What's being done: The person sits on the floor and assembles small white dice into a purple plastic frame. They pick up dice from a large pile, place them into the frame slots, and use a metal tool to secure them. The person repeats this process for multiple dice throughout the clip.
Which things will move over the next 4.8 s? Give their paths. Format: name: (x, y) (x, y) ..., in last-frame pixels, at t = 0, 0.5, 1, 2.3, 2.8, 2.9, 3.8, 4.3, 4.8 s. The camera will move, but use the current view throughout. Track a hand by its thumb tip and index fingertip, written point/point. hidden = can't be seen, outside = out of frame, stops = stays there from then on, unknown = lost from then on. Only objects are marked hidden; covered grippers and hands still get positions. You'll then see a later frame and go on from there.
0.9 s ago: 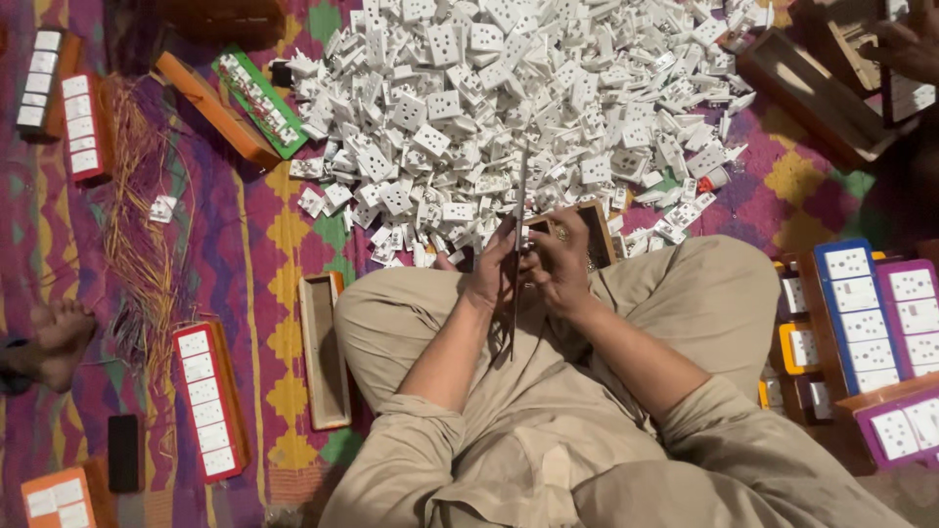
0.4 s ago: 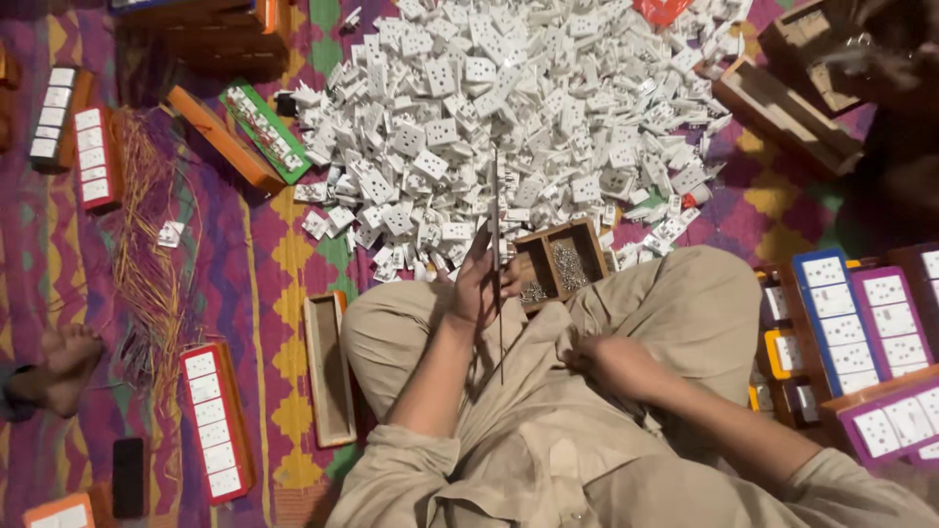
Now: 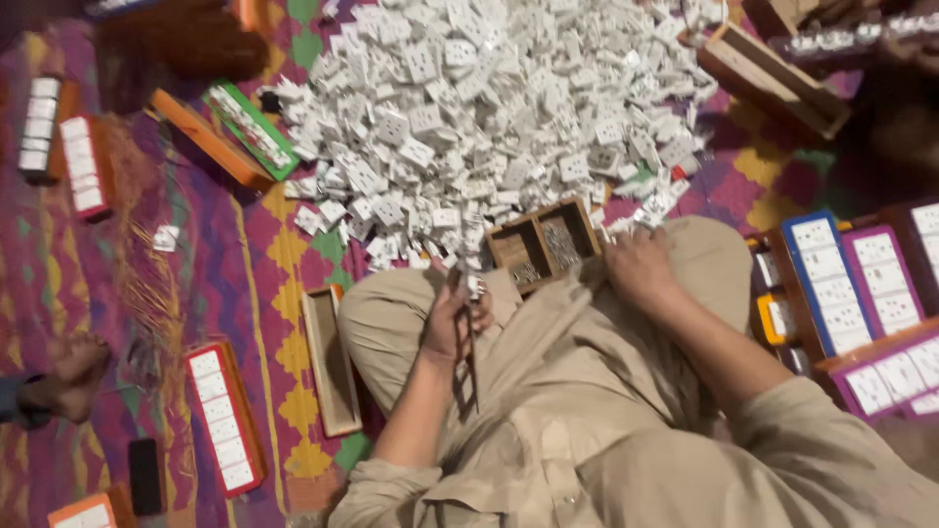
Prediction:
purple plastic frame with white sockets: (471, 293) (426, 316) (458, 287) (476, 296) (476, 296) (474, 296) (498, 244) stops
left hand: (464, 279)/(472, 257) (403, 315)/(429, 252) (437, 278)/(458, 251) (467, 268)/(465, 242) (465, 267)/(463, 240) (465, 267)/(464, 243) (486, 228)/(499, 198) (493, 227)/(513, 217) (499, 227)/(511, 209)
right hand: (614, 260)/(609, 241) (470, 315)/(464, 305) (535, 281)/(505, 244) (105, 342)/outside (35, 353)/outside (26, 412)/outside (542, 265)/(535, 249) (524, 246)/(523, 228) (525, 240)/(533, 212)

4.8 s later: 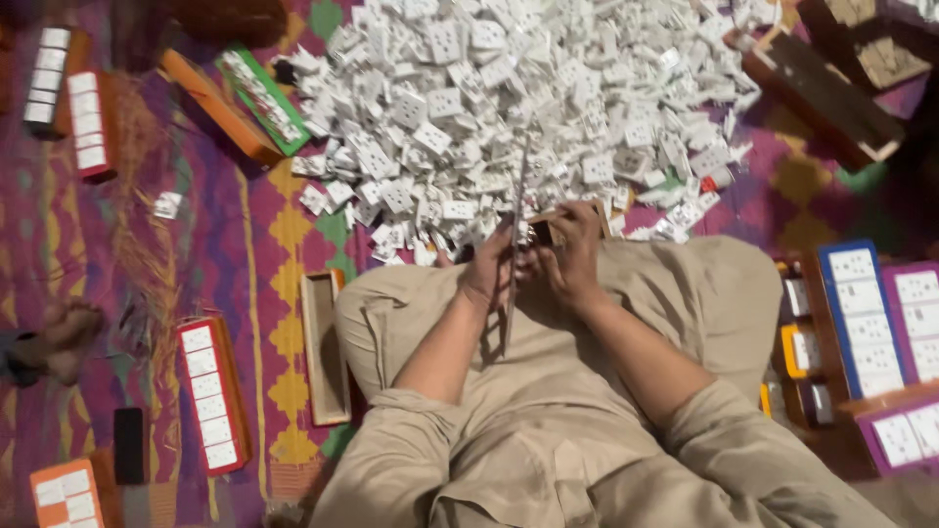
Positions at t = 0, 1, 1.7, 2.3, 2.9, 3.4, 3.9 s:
purple plastic frame with white sockets: (515, 246) (530, 265) (528, 259) (532, 247) (538, 236) (541, 229) (472, 208)
left hand: (511, 226)/(526, 208) (534, 240)/(541, 208) (532, 236)/(543, 211) (531, 225)/(540, 204) (535, 221)/(543, 191) (538, 216)/(546, 187) (453, 171)/(475, 165)
right hand: (539, 244)/(550, 215) (539, 247)/(541, 239) (533, 252)/(538, 238) (537, 233)/(541, 224) (544, 230)/(547, 222) (546, 222)/(549, 215) (546, 226)/(553, 206)

